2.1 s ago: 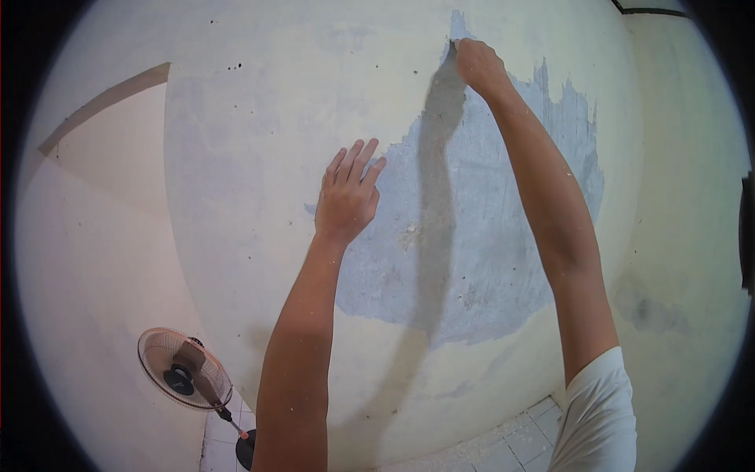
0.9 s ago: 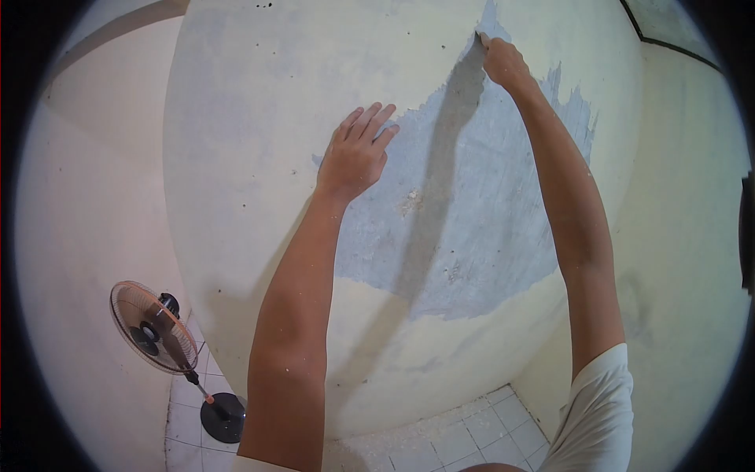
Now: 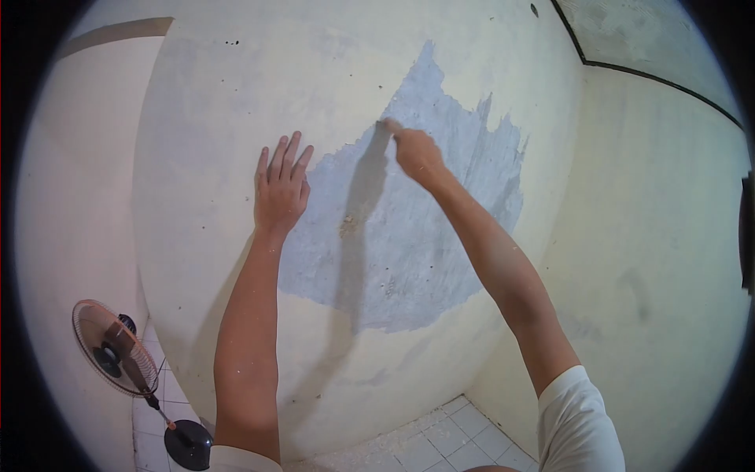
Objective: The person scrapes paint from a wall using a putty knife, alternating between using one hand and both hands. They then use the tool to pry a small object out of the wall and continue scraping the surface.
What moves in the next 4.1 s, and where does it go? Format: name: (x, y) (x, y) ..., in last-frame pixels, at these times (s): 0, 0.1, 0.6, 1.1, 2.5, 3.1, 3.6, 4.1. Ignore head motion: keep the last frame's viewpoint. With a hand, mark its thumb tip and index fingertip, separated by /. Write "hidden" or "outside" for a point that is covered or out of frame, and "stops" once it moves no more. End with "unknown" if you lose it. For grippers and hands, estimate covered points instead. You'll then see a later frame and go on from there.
metal putty knife: (392, 126) (401, 115) (407, 109) stops
right hand: (402, 139)/(388, 122) (409, 129)/(397, 110) (414, 126)/(403, 102) (410, 117)/(407, 102) (407, 121)/(404, 107) (408, 118)/(407, 104) (407, 121)/(405, 109) (404, 121)/(404, 112)

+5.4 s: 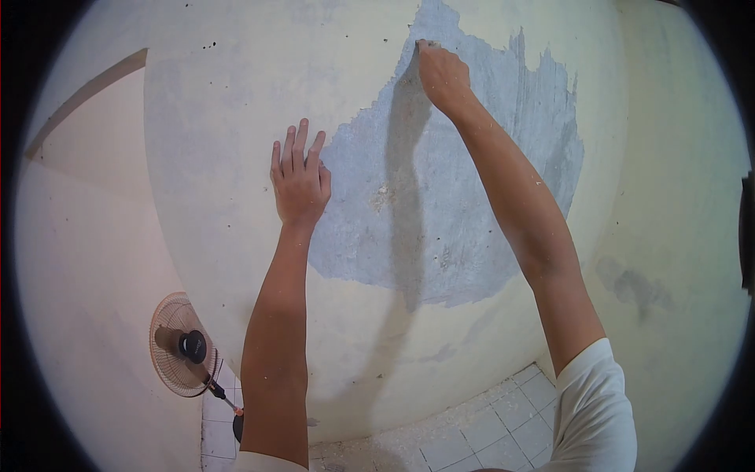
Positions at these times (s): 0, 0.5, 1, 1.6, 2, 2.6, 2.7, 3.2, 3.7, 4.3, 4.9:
metal putty knife: (427, 45) (416, 73) (404, 90) (394, 129) (383, 133) (372, 141) (368, 142) (379, 123) (380, 116) (379, 114) (392, 87)
left hand: (316, 162)/(322, 135) (316, 163)/(322, 135) (317, 161)/(323, 134) (314, 163)/(322, 134) (316, 163)/(322, 134) (307, 146)/(324, 126) (315, 144)/(334, 119) (323, 147)/(349, 122) (328, 147)/(350, 120) (329, 144)/(346, 113) (330, 143)/(347, 113)
right hand: (430, 64)/(426, 51) (429, 95)/(411, 71) (418, 111)/(394, 84) (394, 146)/(384, 120) (377, 154)/(377, 123) (369, 156)/(370, 129) (364, 155)/(368, 131) (368, 138)/(375, 123) (374, 126)/(378, 122) (375, 125)/(377, 116) (384, 110)/(386, 108)

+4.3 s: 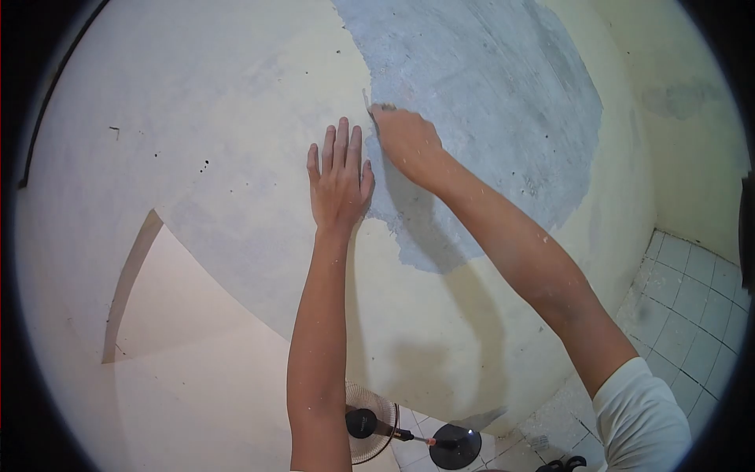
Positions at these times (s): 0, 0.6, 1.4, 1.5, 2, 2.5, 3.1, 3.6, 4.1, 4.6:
metal putty knife: (382, 109) (373, 81) (365, 91) (364, 80) (366, 72) (373, 98) (376, 89) (544, 309) (579, 333) (606, 353)
left hand: (363, 163)/(356, 129) (364, 162)/(357, 129) (364, 161)/(358, 130) (365, 163)/(360, 133) (363, 162)/(358, 133) (358, 164)/(350, 135) (357, 164)/(351, 137) (335, 160)/(313, 130) (486, 177)/(480, 151) (585, 379)/(596, 383)
right hand: (387, 120)/(383, 112) (384, 103)/(383, 100) (380, 105)/(379, 101) (382, 93)/(378, 89) (377, 83)/(376, 79) (390, 106)/(370, 92) (389, 98)/(377, 87) (538, 311)/(532, 300) (662, 423)/(664, 414) (614, 369)/(612, 347)

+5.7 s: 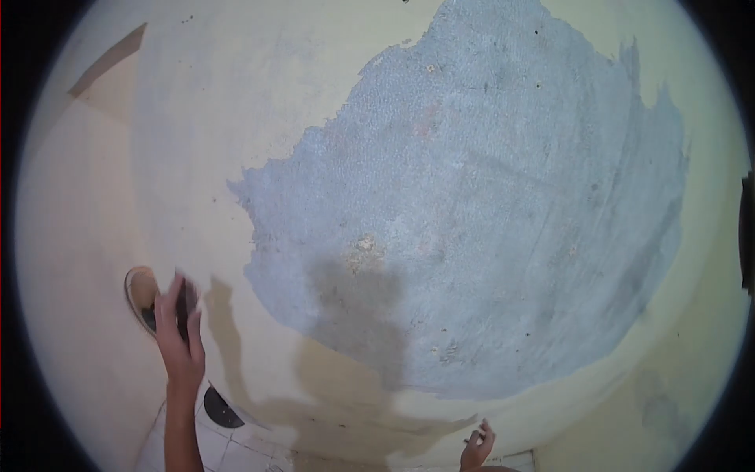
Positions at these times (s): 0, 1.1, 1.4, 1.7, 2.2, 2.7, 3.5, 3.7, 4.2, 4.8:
metal putty knife: (185, 297) (361, 69) (366, 71) (364, 74) (372, 83) (376, 71) (380, 43) (377, 69) (293, 324) (269, 337)
left hand: (192, 313)/(183, 280) (366, 94)/(364, 74) (370, 91)/(366, 71) (370, 93)/(359, 70) (380, 99)/(365, 76) (380, 95)/(365, 73) (384, 65)/(365, 48) (389, 82)/(367, 63) (303, 328)/(284, 307) (283, 346)/(263, 326)
right hand: (475, 430)/(482, 421) (494, 368)/(494, 357) (498, 368)/(498, 355) (497, 368)/(497, 356) (496, 369)/(496, 358) (495, 368)/(494, 359) (496, 366)/(494, 359) (496, 368)/(494, 360) (496, 368)/(490, 361) (482, 373)/(480, 365)

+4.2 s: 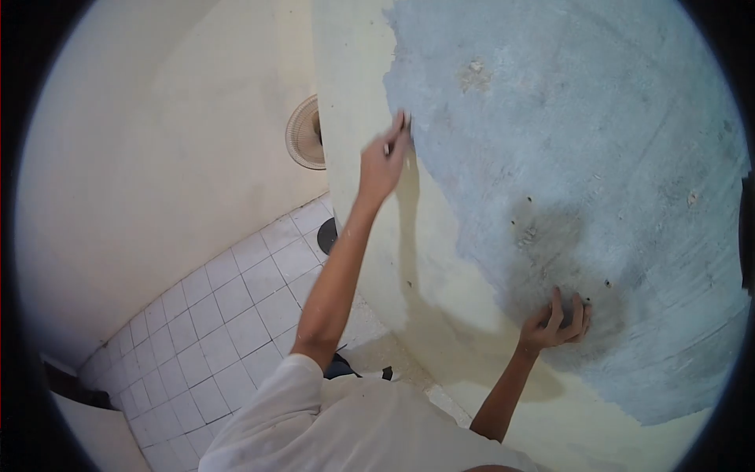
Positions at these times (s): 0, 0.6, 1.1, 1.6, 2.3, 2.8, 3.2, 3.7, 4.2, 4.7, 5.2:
metal putty knife: (401, 127) (375, 129) (377, 86) (371, 70) (367, 74) (372, 76) (373, 69) (374, 75) (376, 58) (377, 78) (377, 55)
left hand: (407, 133)/(401, 113) (382, 139)/(375, 120) (381, 97)/(375, 83) (376, 86)/(373, 72) (369, 90)/(368, 74) (371, 90)/(372, 71) (374, 88)/(375, 71) (373, 90)/(376, 71) (377, 79)/(377, 58) (376, 94)/(377, 72) (378, 75)/(380, 51)
right hand: (557, 305)/(557, 290) (542, 299)/(547, 289) (549, 264)/(575, 258) (546, 267)/(571, 260) (545, 262)/(569, 258) stops

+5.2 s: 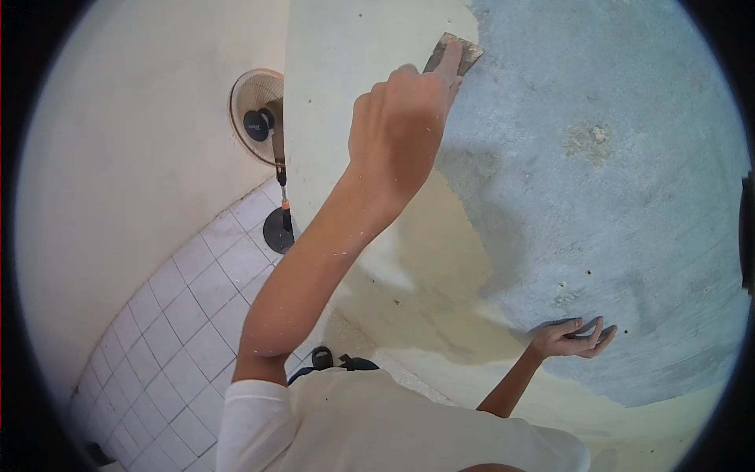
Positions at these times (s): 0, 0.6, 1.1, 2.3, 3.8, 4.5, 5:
metal putty knife: (454, 57) (226, 408) (230, 355) (442, 93) (456, 75) (465, 84) (459, 57)
left hand: (450, 90)/(459, 53) (241, 389)/(233, 385) (236, 354)/(226, 345) (423, 135)/(439, 105) (442, 136)/(452, 84) (444, 128)/(455, 81) (444, 105)/(460, 59)

